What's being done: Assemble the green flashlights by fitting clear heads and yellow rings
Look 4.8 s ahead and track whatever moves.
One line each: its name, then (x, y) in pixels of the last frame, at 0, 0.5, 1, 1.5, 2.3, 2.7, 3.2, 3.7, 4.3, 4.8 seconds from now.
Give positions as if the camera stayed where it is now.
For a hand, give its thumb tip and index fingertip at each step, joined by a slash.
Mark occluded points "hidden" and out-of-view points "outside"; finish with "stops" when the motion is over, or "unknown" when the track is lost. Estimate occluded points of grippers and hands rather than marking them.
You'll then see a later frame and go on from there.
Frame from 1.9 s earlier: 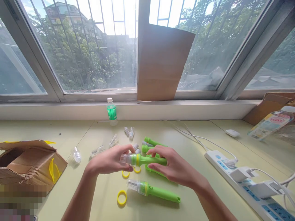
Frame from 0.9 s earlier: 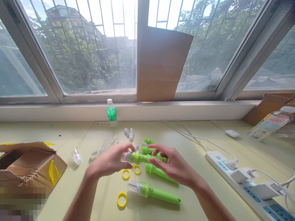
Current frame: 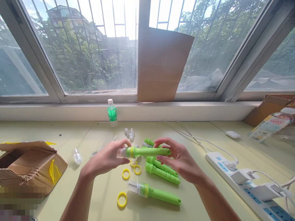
green flashlight with clear head: (144, 152) (144, 151) (143, 151) (144, 154) (142, 155) (135, 157) (133, 160) (132, 162) (134, 169) (132, 168)
left hand: (130, 161)/(130, 152) (131, 160)/(132, 153) (130, 158)/(133, 150) (133, 159)/(137, 149) (124, 134)/(124, 148) (106, 126)/(108, 140) (97, 124)/(105, 142) (107, 126)/(109, 146) (110, 130)/(114, 147) (118, 130)/(114, 150)
right hand: (157, 155)/(155, 146) (156, 152)/(154, 142) (153, 156)/(148, 151) (150, 159)/(152, 157) (146, 163)/(149, 164) (143, 164)/(141, 156) (136, 167)/(136, 175) (139, 163)/(139, 173) (137, 164)/(135, 180) (133, 171)/(136, 182)

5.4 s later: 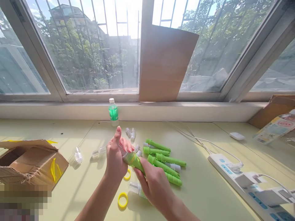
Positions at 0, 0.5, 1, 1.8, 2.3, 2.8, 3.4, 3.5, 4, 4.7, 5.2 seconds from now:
green flashlight with clear head: (137, 163) (138, 166) (151, 166) (158, 186) stops
green flashlight body: (169, 177) (169, 177) (169, 177) (169, 177) (160, 174) (161, 162) (156, 158) stops
yellow ring: (139, 172) (139, 172) (139, 172) (138, 170) (138, 169) (139, 163) (138, 145) (138, 144) (137, 145) (139, 143) (139, 143)
left hand: (120, 128)/(122, 147) (121, 130)/(122, 148) (142, 152)/(139, 153) (146, 189)/(145, 179) (133, 171)/(139, 171) (137, 167)/(139, 168) (138, 148)/(139, 146) (139, 148)/(140, 145) (141, 153)/(137, 148) (141, 148)/(135, 147) (142, 149)/(135, 147)
right hand: (139, 169)/(136, 163) (135, 171)/(143, 179) (153, 170)/(163, 174) (163, 169)/(166, 173) (168, 174)/(164, 176) (162, 165)/(163, 168) (155, 158)/(150, 153) (154, 158)/(149, 153) (152, 157)/(146, 149) (153, 154)/(148, 149) (153, 155)/(148, 151)

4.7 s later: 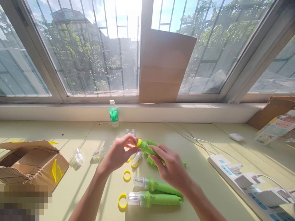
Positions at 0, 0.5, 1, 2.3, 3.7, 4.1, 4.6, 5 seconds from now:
green flashlight body: (155, 154) (155, 155) (155, 156) (155, 157) (159, 159) (158, 157) (158, 156) (158, 154)
yellow ring: (139, 143) (139, 143) (139, 143) (139, 143) (144, 142) (145, 139) stops
left hand: (141, 149)/(135, 148) (142, 150)/(135, 147) (141, 149)/(135, 148) (146, 155)/(135, 147) (147, 153)/(140, 147) (146, 150)/(142, 143) (146, 151)/(142, 144) (145, 149)/(144, 144)
right hand: (153, 155)/(148, 149) (153, 155)/(148, 151) (153, 155)/(149, 157) (154, 154)/(147, 153) (155, 157)/(151, 159) (155, 152)/(151, 160) (153, 158)/(154, 155) (155, 152)/(153, 159)

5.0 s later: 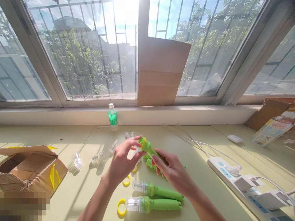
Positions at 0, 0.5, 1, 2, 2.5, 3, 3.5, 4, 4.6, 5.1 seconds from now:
right hand: (152, 156)/(151, 162) (150, 160)/(152, 156) (155, 156)/(151, 165) (151, 162)/(153, 158) (154, 157)/(152, 163) (154, 156)/(151, 162) (153, 157)/(151, 159) (152, 160)/(153, 157) (152, 158)/(152, 156) (153, 156)/(152, 160)

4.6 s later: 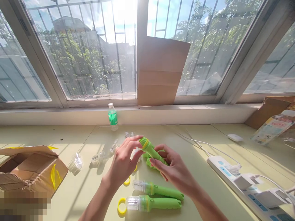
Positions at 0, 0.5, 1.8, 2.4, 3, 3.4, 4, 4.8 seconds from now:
right hand: (152, 157)/(152, 155) (153, 155)/(152, 159) (155, 152)/(153, 165) (152, 154)/(151, 160) (150, 157)/(152, 157) (151, 155)/(152, 159) (150, 155)/(151, 155) (153, 152)/(153, 162)

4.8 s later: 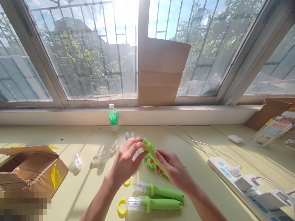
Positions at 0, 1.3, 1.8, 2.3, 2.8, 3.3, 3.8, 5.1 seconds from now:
green flashlight body: (156, 158) (157, 160) (156, 160) (156, 159) (156, 160) (159, 152) (160, 152) (156, 159)
yellow ring: (148, 145) (148, 150) (146, 152) (145, 152) (146, 153) (152, 144) (153, 144) (144, 151)
small white LED insert: hidden (141, 165) (141, 164) (132, 149) (135, 145) (143, 133) (143, 134) (135, 146)
clear plastic flashlight head: hidden hidden (118, 158) (118, 158) (119, 150) (121, 144) (122, 138) (128, 142)
left hand: (144, 153)/(145, 149) (136, 159)/(135, 155) (139, 166)/(138, 163) (126, 143)/(120, 143) (134, 144)/(127, 144) (123, 154)/(121, 154) (120, 138)/(120, 138) (134, 144)/(132, 136)
right hand: (154, 152)/(154, 163) (157, 152)/(151, 155) (155, 153)/(150, 155) (153, 158)/(151, 155) (154, 154)/(150, 165) (154, 153)/(153, 156) (154, 151)/(152, 154) (152, 162)/(152, 155)

